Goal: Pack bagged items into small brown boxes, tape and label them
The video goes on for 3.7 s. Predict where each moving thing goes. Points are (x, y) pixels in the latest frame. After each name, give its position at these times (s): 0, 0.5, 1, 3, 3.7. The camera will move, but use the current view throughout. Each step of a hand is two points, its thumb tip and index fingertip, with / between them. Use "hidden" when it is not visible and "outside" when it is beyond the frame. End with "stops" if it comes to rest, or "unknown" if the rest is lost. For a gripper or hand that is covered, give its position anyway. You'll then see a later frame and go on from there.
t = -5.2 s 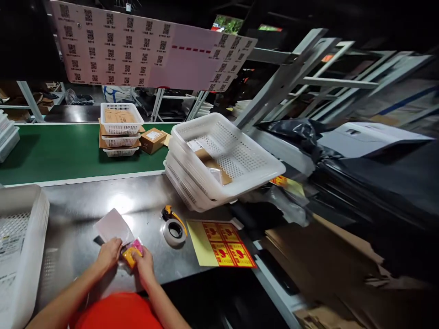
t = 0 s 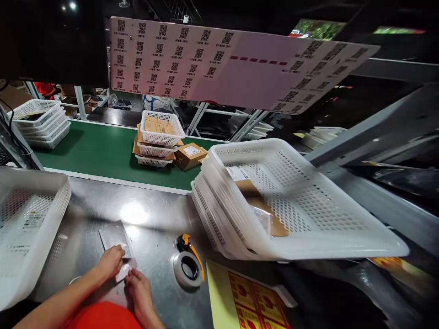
white bubble pouch: (116, 243) (116, 241) (113, 245) (117, 256) (117, 256)
left hand: (119, 259)/(123, 261) (125, 262)/(130, 263) (108, 279)/(107, 263) (95, 288)/(102, 276) (92, 283)/(98, 286)
right hand: (125, 274)/(127, 268) (131, 257)/(130, 263) (117, 269)/(116, 253) unknown

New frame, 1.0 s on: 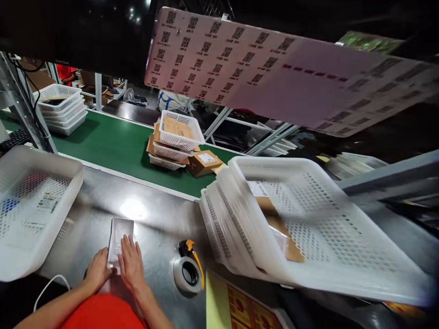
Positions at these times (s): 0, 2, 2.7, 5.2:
white bubble pouch: (121, 238) (126, 249) stops
left hand: (109, 268)/(109, 252) (96, 273)/(104, 263) (94, 269)/(99, 272) (117, 256)/(116, 252)

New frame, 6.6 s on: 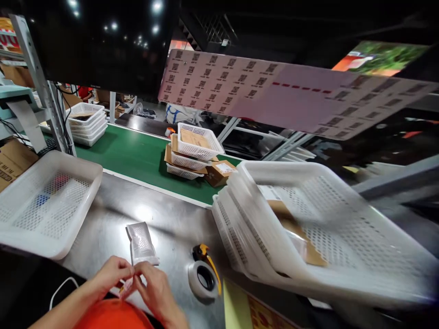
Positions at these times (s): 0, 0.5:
small clear plastic bag: (130, 288) (140, 303)
left hand: (138, 270)/(133, 278) (151, 292)/(144, 293)

